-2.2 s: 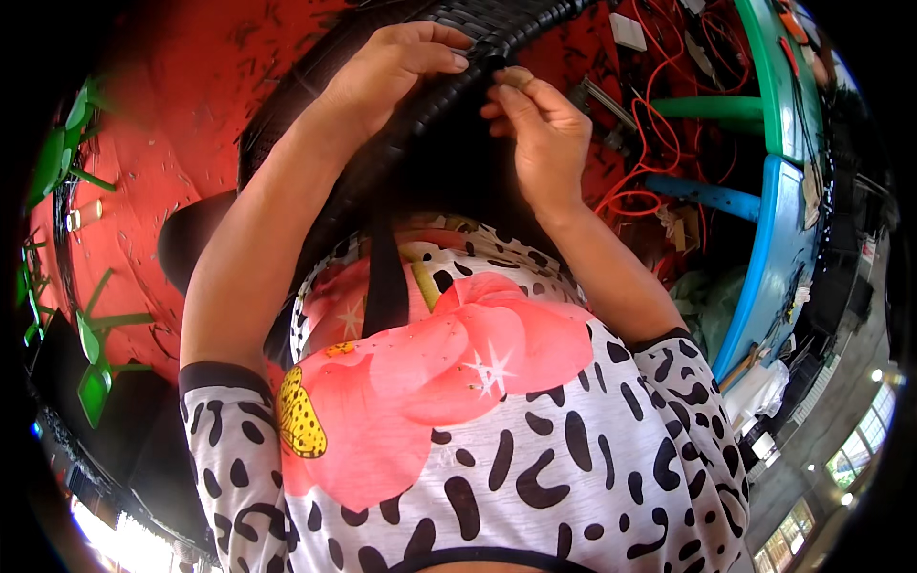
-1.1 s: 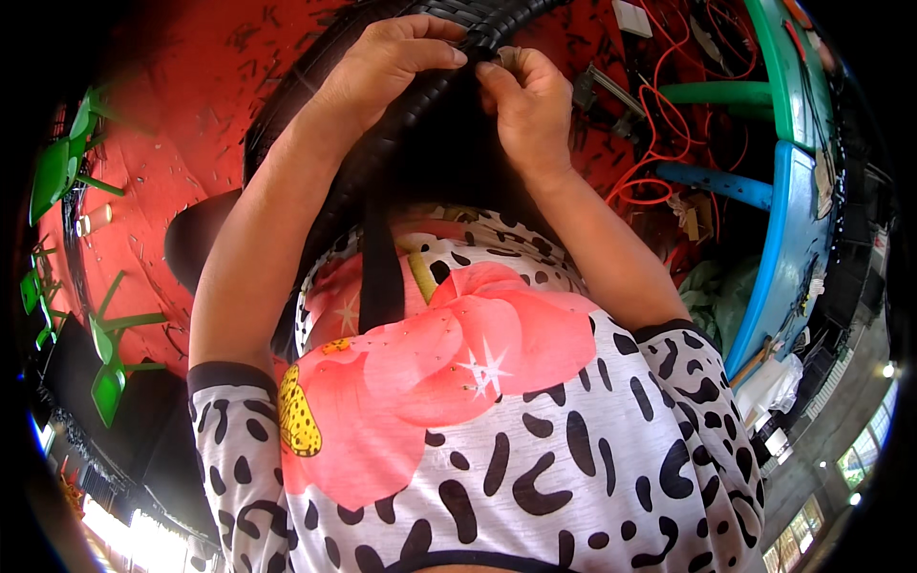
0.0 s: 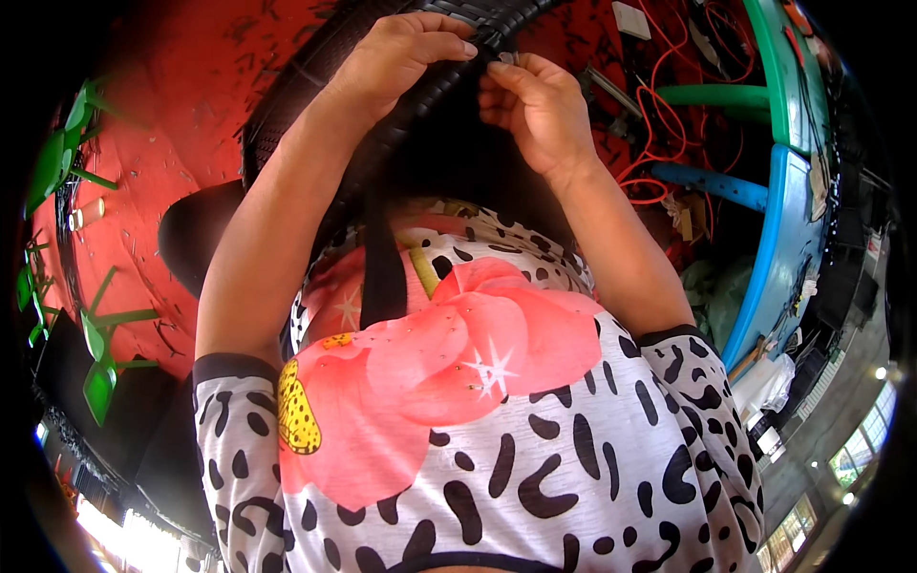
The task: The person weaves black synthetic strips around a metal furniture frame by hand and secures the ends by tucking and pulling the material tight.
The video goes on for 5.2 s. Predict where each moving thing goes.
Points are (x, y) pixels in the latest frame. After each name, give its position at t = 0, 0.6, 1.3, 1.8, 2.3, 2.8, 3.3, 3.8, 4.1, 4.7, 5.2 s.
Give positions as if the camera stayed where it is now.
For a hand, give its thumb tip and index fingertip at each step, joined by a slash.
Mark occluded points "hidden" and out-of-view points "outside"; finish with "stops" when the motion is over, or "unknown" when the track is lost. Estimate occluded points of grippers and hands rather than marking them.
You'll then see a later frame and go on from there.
black woven furniture frame: (415, 100) (419, 95) (412, 89) (409, 81) (394, 92) (389, 96) (385, 44) (391, 83) (393, 85) (380, 35) (378, 29)
left hand: (458, 43)/(465, 42) (463, 34)/(474, 29) (454, 17)/(470, 23) (435, 21)/(455, 32) (432, 34)/(457, 28) (457, 48)/(463, 47) (465, 44)/(469, 36) (462, 50)/(477, 52) (464, 45)/(475, 49) (472, 45)/(477, 49) (473, 42)/(484, 38)
right hand: (493, 57)/(488, 67) (480, 52)/(483, 65) (480, 41)/(477, 40) (476, 42)/(483, 34) (480, 36)/(514, 17) (474, 55)/(480, 26) (481, 68)/(495, 44) (474, 54)/(490, 44) (473, 58)/(491, 37) (499, 42)/(505, 69) (494, 60)/(503, 57)

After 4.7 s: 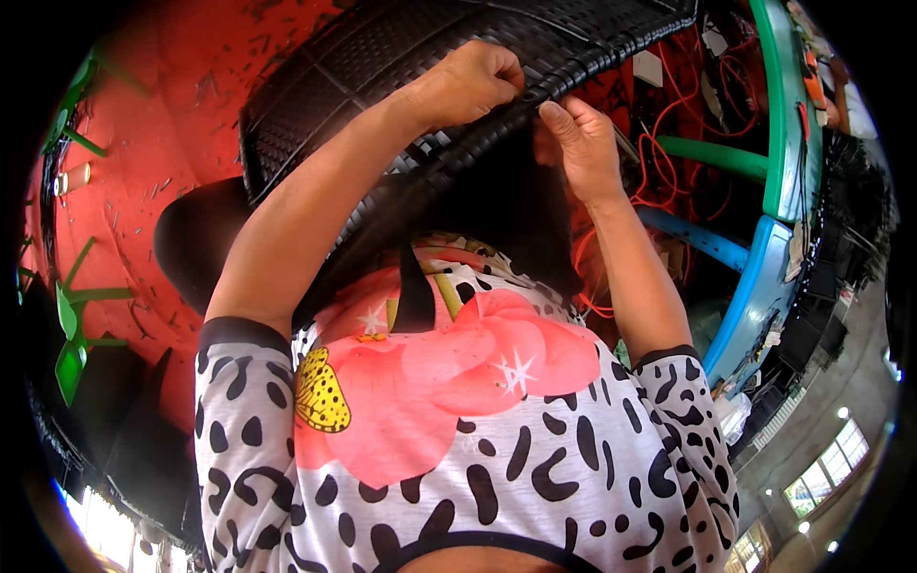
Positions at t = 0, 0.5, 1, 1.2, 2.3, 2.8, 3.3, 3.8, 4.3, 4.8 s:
black woven furniture frame: (423, 57) (421, 49) (415, 57) (408, 61) (418, 70) (419, 66) (419, 74) (414, 76) (412, 72) (406, 69)
left hand: (512, 88)/(514, 91) (512, 84)/(522, 81) (512, 85)/(521, 82) (514, 70)/(525, 63) (519, 80)/(523, 76) (518, 78)/(522, 65) (518, 81)/(511, 65) (510, 79)/(515, 65) (512, 79)/(512, 67) (510, 77)/(508, 64)
right hand: (544, 97)/(538, 120) (532, 110)/(540, 108) (539, 103)/(555, 100) (536, 87)/(556, 87) (550, 78)/(550, 84) (551, 81)/(545, 81) (546, 88)/(542, 88) (537, 96)/(533, 84) (549, 86)/(536, 101) (541, 103)/(552, 92)

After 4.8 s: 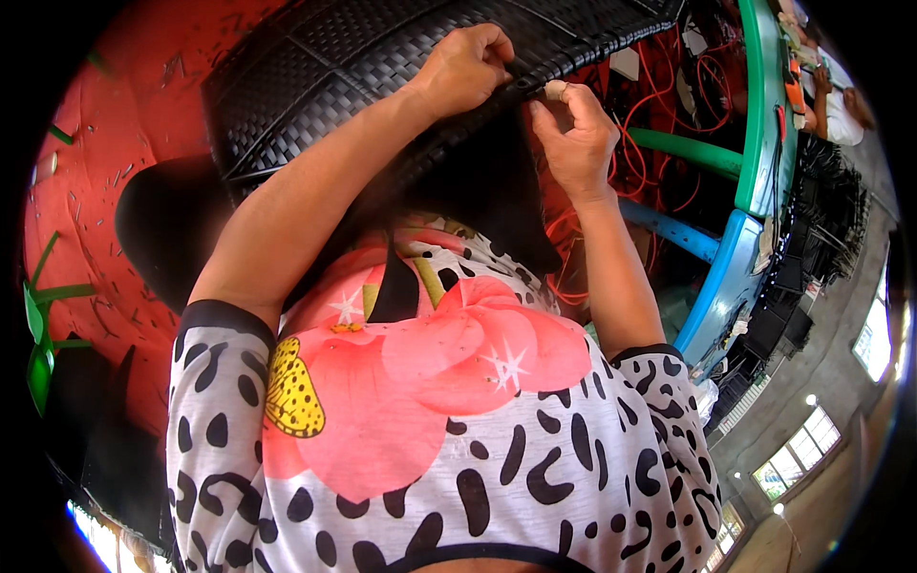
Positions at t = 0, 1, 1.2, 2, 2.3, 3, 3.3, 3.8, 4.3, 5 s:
black woven furniture frame: (401, 54) (391, 58) (392, 62) (396, 59) (388, 45) (386, 48) (417, 102) (353, 21) (338, 20) outside
left hand: (503, 69)/(503, 56) (506, 68)/(502, 53) (509, 67)/(506, 51) (502, 67)/(500, 58) (503, 66)/(513, 60) (495, 65)/(503, 61) (480, 50)/(494, 53) outside outside (512, 48)/(518, 36)
right hand: (535, 96)/(547, 87) (542, 82)/(547, 74) (548, 92)/(552, 85) (530, 79)/(518, 105) (523, 93)/(538, 88) (525, 93)/(542, 88) (518, 75)/(533, 68) outside outside (532, 74)/(534, 73)

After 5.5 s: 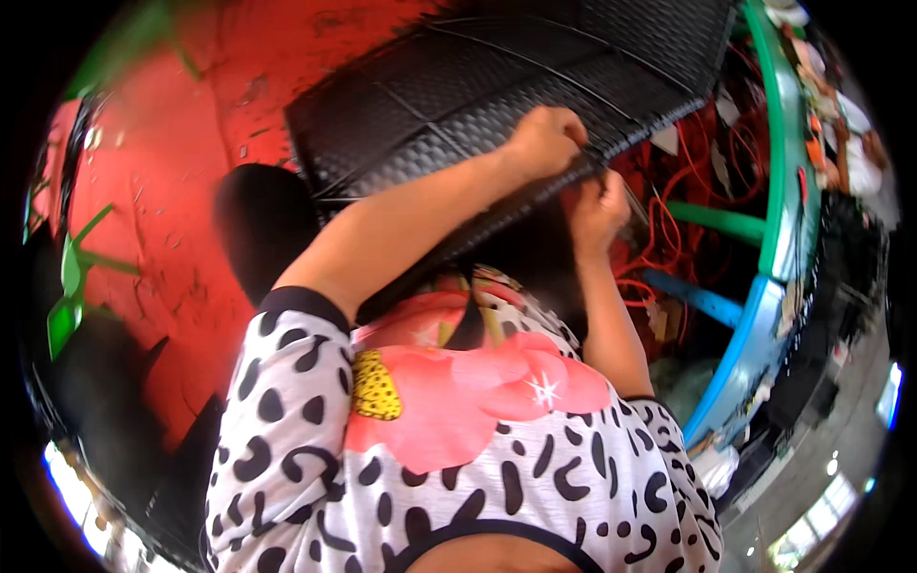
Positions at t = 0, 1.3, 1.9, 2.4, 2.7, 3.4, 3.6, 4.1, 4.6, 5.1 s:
black woven furniture frame: (509, 89) (521, 97) (527, 104) (532, 100) (519, 56) (503, 77) (508, 81) (494, 73) (408, 93) (382, 124)
left hand: (572, 146)/(578, 136) (564, 136)/(563, 128) (535, 160)/(520, 145) (471, 191)/(494, 156) (382, 123)/(421, 80) (326, 164)/(345, 133) (321, 164)/(343, 133) (266, 134)/(284, 111) (138, 105)/(143, 79) (493, 164)/(479, 146)
right hand: (590, 173)/(592, 170) (607, 151)/(582, 155) (607, 148)/(579, 158) (643, 128)/(622, 125) (617, 96)/(609, 87) (670, 70)/(686, 78) (668, 43)/(672, 42) (647, 30)/(666, 31) (570, 31)/(593, 21) (517, 68)/(564, 40)

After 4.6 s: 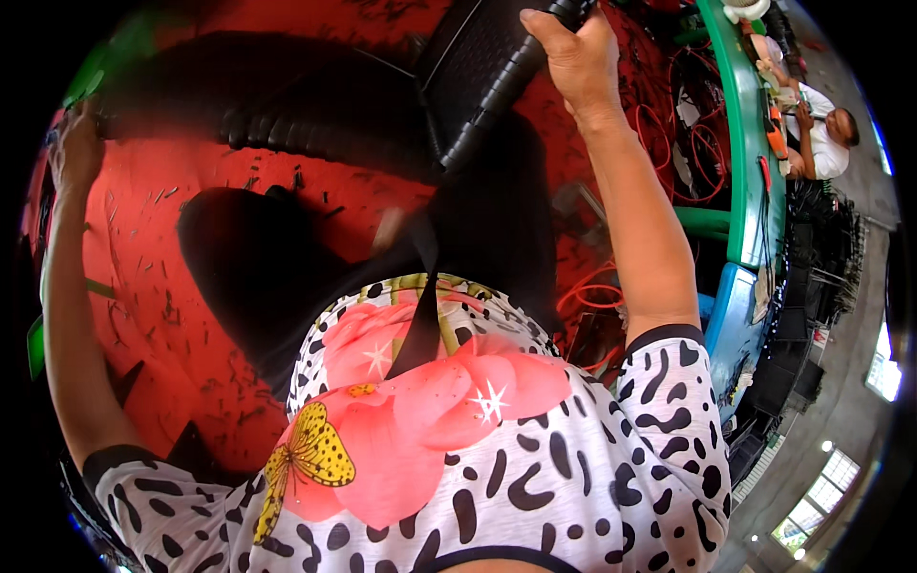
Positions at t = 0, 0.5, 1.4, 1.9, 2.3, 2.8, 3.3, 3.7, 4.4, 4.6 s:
black woven furniture frame: (351, 93) (322, 127) (340, 106) (344, 99) (349, 98) (350, 99) (344, 95) (361, 87) (383, 16) (413, 21)
black synthetic strip: hidden hidden hidden (545, 37) (568, 48) (533, 45) (568, 59) (575, 83) (626, 85) (645, 95)
left hand: (84, 122)/(91, 94) (446, 164)/(430, 147) (432, 175)/(417, 137) (448, 175)/(427, 166) (453, 182)/(431, 163) (445, 186)/(426, 169) (439, 193)/(427, 173) (409, 191)/(400, 171) (338, 92)/(345, 67) (338, 55)/(353, 39)
right hand: (529, 13)/(553, 5) (471, 54)/(522, 25) (443, 157)/(446, 151) (488, 130)/(479, 113) (554, 57)/(566, 43) (523, 58)/(525, 23) (544, 63)/(560, 65) (561, 86)/(575, 99) (613, 84)/(612, 99) (641, 93)/(635, 109)

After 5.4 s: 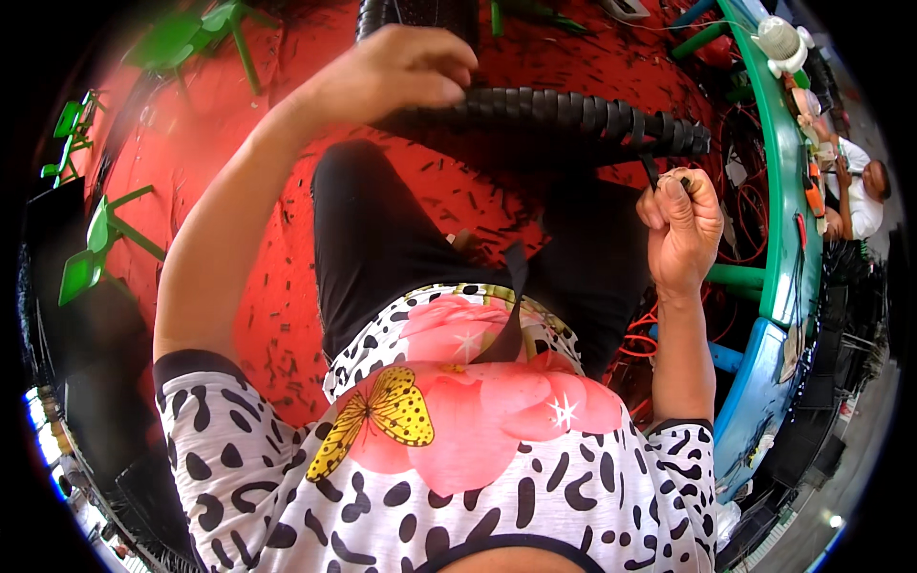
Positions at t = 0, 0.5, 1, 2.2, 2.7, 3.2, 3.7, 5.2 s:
black woven furniture frame: (473, 100) (445, 147) (432, 190) (507, 145) (513, 113) (545, 95) (547, 99) (550, 78)
black synthetic strip: (653, 175) (639, 233) (634, 196) (510, 136) (519, 101) (546, 77) (523, 74) (518, 59)
left hand: (444, 96)/(473, 62) (454, 218)/(440, 187) (422, 260)/(424, 217) (500, 159)/(497, 112) (506, 116)/(508, 84) (522, 90)/(536, 66) (505, 77)/(524, 54) (510, 63)/(524, 44)
right hand: (672, 171)/(667, 190) (624, 234)/(625, 245) (651, 196)/(652, 204) (535, 141)/(517, 118) (538, 92)/(530, 76) (567, 67)/(550, 50) (546, 73)/(531, 51) (548, 46)/(538, 36)

